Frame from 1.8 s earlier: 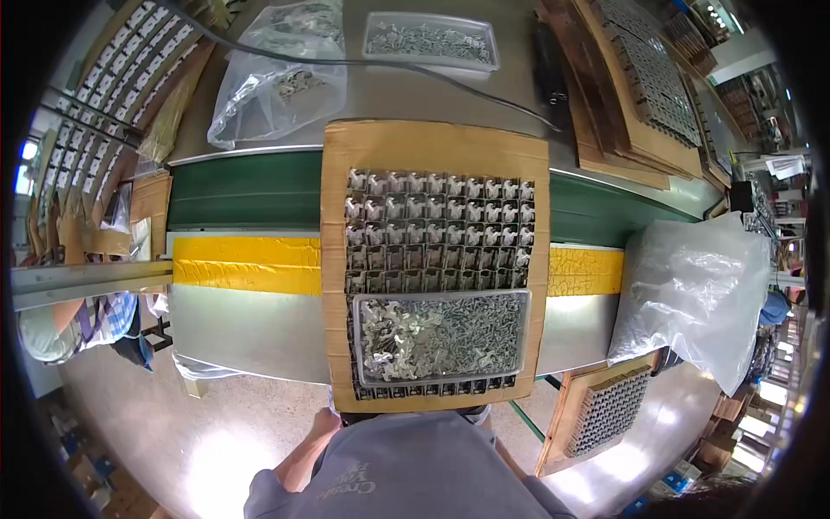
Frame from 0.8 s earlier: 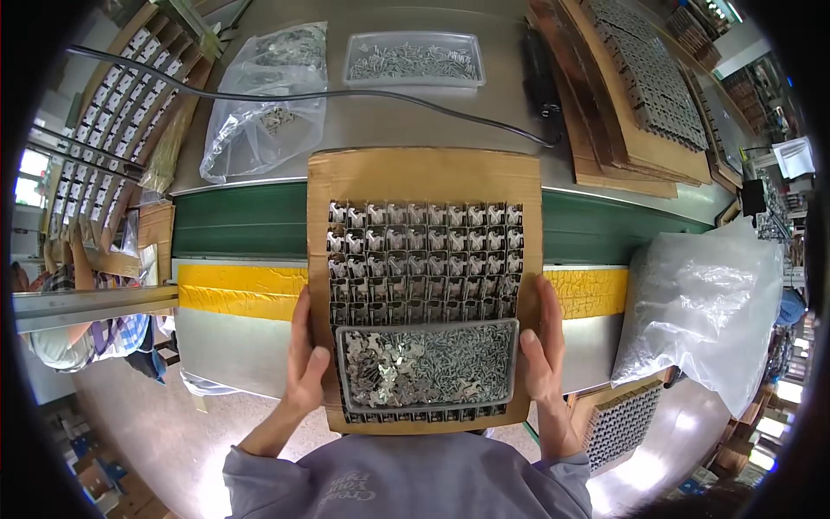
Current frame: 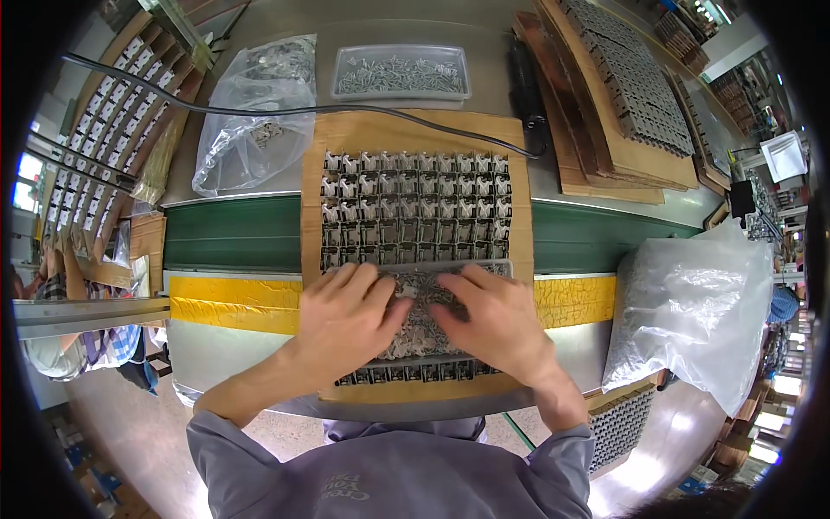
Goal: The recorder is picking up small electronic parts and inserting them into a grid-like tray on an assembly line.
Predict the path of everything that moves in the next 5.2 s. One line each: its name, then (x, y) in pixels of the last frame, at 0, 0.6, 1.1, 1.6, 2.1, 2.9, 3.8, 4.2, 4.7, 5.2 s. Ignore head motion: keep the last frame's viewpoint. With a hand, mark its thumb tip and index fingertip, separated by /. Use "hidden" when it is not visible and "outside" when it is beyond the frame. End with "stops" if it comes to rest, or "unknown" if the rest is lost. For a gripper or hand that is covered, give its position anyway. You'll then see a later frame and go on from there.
small notched metal plate: hidden hidden (421, 303) (419, 314) (442, 239) (487, 226) stops
left hand: (395, 299)/(385, 293) (404, 309)/(400, 305) (409, 314)/(407, 304) (411, 324)/(411, 313) (429, 244)/(426, 238) (474, 226)/(476, 220) (435, 331)/(434, 326) (421, 330)/(442, 322) (428, 328)/(436, 318) (433, 331)/(441, 321)
right hand: (450, 299)/(445, 287) (442, 304)/(437, 297) (446, 320)/(434, 304) (448, 329)/(429, 311) (455, 325)/(455, 306) (465, 321)/(457, 309) (491, 290)/(484, 277) (489, 291)/(482, 278) (463, 331)/(449, 318) (465, 330)/(454, 317)

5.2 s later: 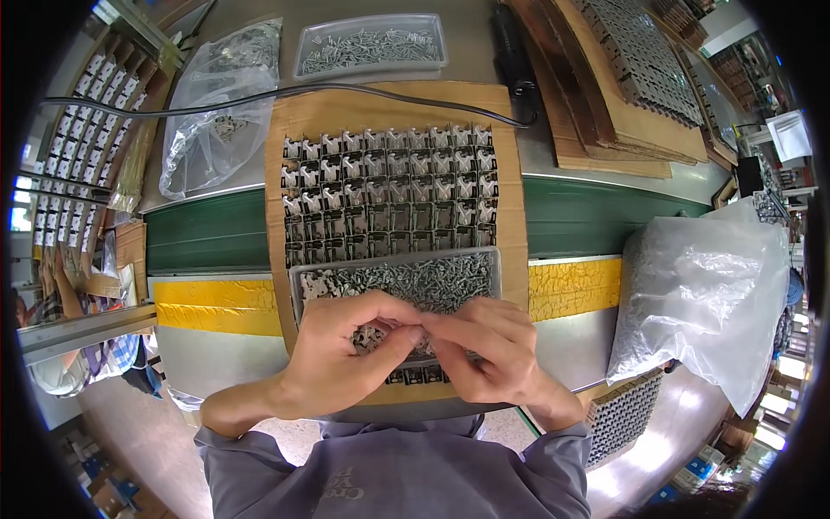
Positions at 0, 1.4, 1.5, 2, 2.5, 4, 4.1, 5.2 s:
small notched metal plate: (420, 327) (444, 211) (445, 212) stops
small notched metal plate: hidden hidden hidden hidden hidden (421, 330) (420, 332) (400, 195)
left hand: (410, 332)/(417, 320) (435, 212)/(437, 204) (436, 212)/(439, 199) (426, 210)/(436, 187) (377, 329)/(374, 318) (407, 332)/(413, 331) (408, 334)/(412, 332) (403, 211)/(404, 201)
right hand: (446, 329)/(429, 318) (424, 313)/(418, 301) (424, 312)/(420, 303) (434, 307)/(435, 300) (443, 300)/(430, 287) (437, 330)/(419, 305) (438, 330)/(422, 306) (447, 364)/(445, 355)

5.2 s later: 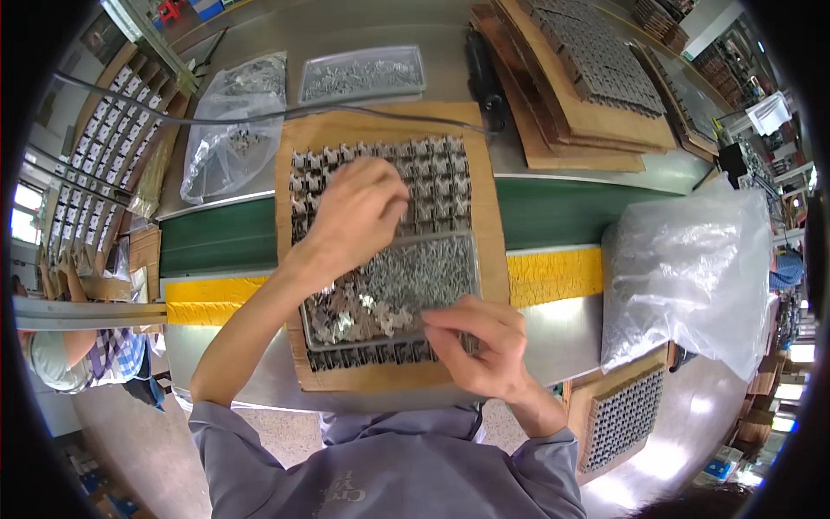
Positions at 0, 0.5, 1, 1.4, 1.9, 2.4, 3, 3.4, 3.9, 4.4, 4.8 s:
small notched metal plate: (401, 214) (382, 210) hidden hidden hidden hidden hidden hidden hidden hidden hidden
left hand: (397, 204)/(397, 195) (299, 437)/(302, 439) (297, 458)/(301, 460) (399, 497)/(392, 486) (403, 511)/(406, 497) outside/(357, 507) (368, 480)/(379, 472) (369, 475)/(384, 476) (375, 475)/(387, 472) stops
right hand: (437, 332)/(434, 320) (495, 458)/(488, 455) (443, 518)/(436, 516) (441, 502)/(441, 498) (434, 500)/(443, 491) outside (386, 487)/(388, 481) stops

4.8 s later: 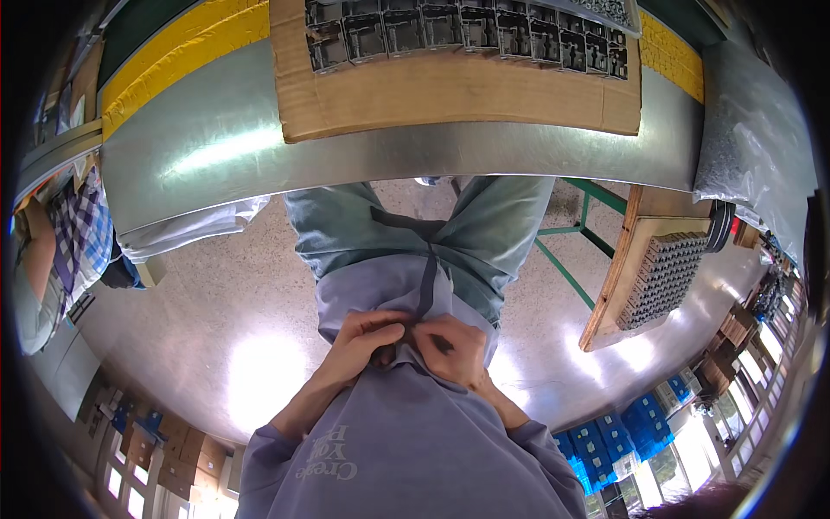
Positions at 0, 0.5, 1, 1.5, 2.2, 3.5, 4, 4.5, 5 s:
left hand: (398, 324)/(411, 319) (401, 327)/(414, 323) (407, 334)/(415, 325) (397, 346)/(394, 318) (408, 336)/(408, 319) (413, 338)/(413, 314) (406, 336)/(400, 322) (407, 333)/(404, 320) (421, 337)/(415, 324)
right hand: (414, 335)/(415, 330) (413, 335)/(412, 333) (415, 338)/(415, 298) (415, 331)/(419, 319) (411, 335)/(417, 326) (411, 341)/(414, 335) (418, 330)/(417, 321) (423, 316)/(423, 308) (440, 315)/(442, 313)

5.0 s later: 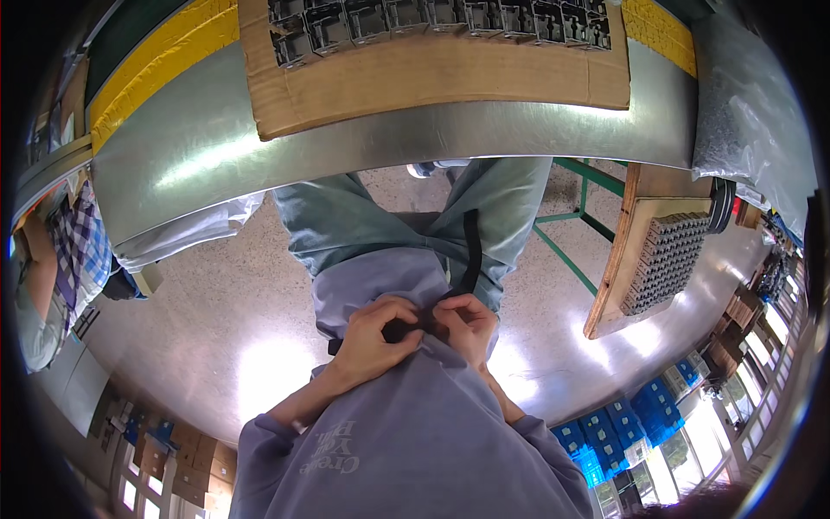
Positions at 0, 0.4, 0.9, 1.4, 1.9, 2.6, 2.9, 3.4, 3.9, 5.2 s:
left hand: (418, 332)/(412, 318) (419, 342)/(406, 331) (422, 351)/(419, 335) (409, 318)/(408, 314) (402, 312)/(405, 313) (399, 333)/(413, 318) (400, 329)/(412, 315) (404, 335)/(415, 324) (395, 338)/(411, 325) (409, 339)/(408, 320)
right hand: (437, 308)/(438, 306) (444, 311)/(445, 310) (451, 331)/(453, 327) (422, 335)/(427, 325) (409, 329)/(410, 322) (413, 333)/(412, 327) (414, 334)/(412, 326) (417, 332)/(418, 319) (416, 340)/(421, 332) (414, 332)/(414, 322)

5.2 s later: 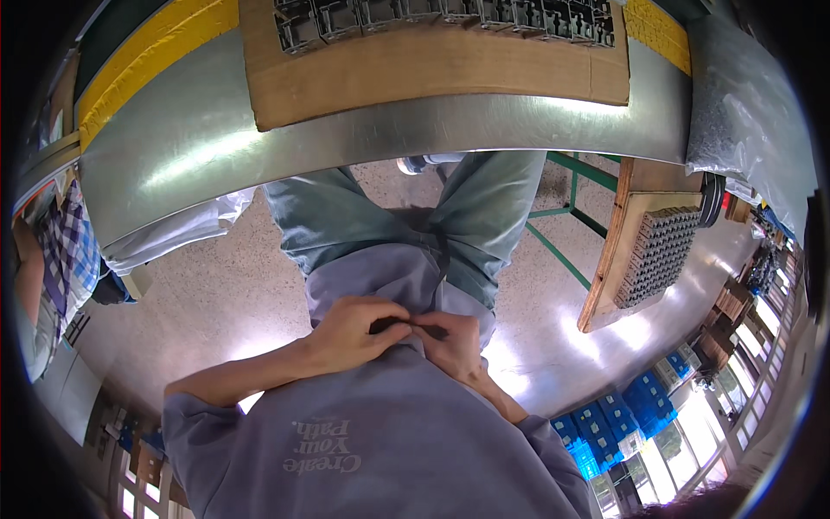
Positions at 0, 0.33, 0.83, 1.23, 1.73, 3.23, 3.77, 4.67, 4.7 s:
left hand: (407, 337)/(405, 318) (398, 335)/(406, 315) (396, 335)/(407, 327) (395, 328)/(407, 321) (400, 335)/(410, 326) (415, 340)/(416, 323) (437, 352)/(433, 330) (446, 374)/(451, 348) (447, 372)/(452, 348)
right hand: (411, 329)/(410, 320) (418, 331)/(418, 306) (419, 328)/(413, 305) (412, 340)/(396, 318) (414, 346)/(398, 310) (438, 327)/(426, 310) (486, 333)/(470, 320) (505, 344)/(492, 331) (504, 346)/(492, 334)

